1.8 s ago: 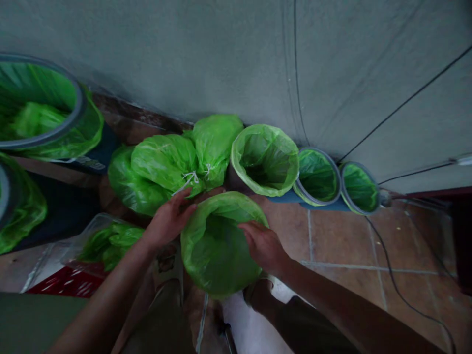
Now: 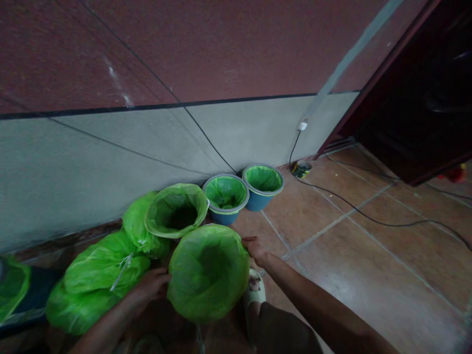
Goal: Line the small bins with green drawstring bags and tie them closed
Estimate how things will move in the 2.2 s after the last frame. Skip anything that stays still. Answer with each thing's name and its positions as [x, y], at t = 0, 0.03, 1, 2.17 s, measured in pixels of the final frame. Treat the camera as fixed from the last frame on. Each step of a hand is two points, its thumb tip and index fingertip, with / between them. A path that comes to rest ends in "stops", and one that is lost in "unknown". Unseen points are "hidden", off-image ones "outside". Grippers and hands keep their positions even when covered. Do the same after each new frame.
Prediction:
light gray bin with green liner: [212, 270] [213, 269] [298, 218] [299, 222]

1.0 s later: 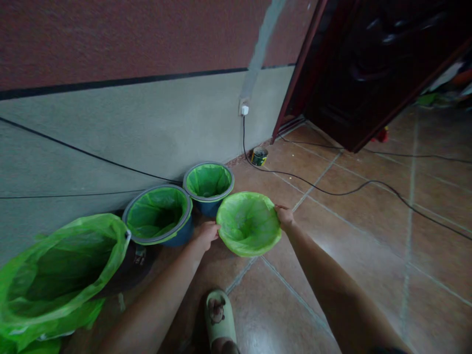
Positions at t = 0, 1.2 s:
left hand: [224, 228]/[224, 227] [133, 313]/[137, 308]

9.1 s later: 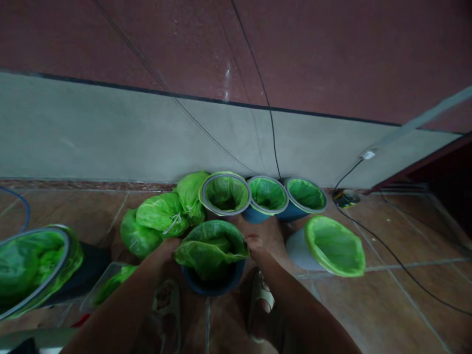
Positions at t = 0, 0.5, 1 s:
green drawstring bag: hidden [211, 246] [210, 256]

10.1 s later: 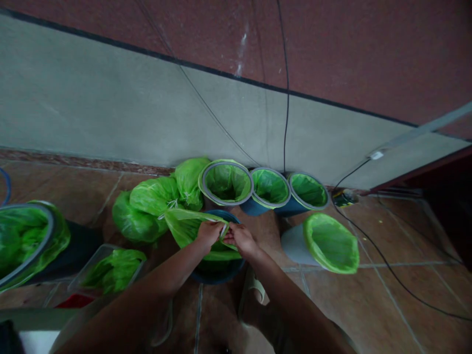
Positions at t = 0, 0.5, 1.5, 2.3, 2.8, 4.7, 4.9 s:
green drawstring bag: [198, 234] [199, 235] [218, 238] [216, 233] [214, 233] [213, 239] [219, 244]
left hand: [224, 225]/[225, 230] [223, 226]/[226, 230] [210, 248]/[210, 248] [202, 238]/[207, 244] [200, 236]/[208, 236] [206, 241]/[210, 238] [222, 241]/[230, 224]

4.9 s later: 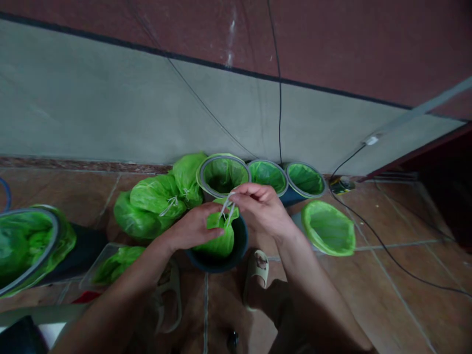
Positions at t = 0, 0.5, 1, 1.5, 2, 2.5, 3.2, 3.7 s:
left hand: [221, 232]/[229, 215] [218, 209]/[222, 221] [239, 237]/[236, 240] [235, 217]/[235, 229] [223, 219]/[226, 221] [226, 216]/[229, 217] [226, 212]/[232, 210] [218, 206]/[214, 215]
right hand: [230, 196]/[230, 201] [248, 187]/[247, 190] [237, 216]/[232, 214] [241, 212]/[238, 201] [234, 225]/[233, 231] [231, 215]/[221, 217] [230, 209]/[227, 210] [240, 209]/[238, 215]

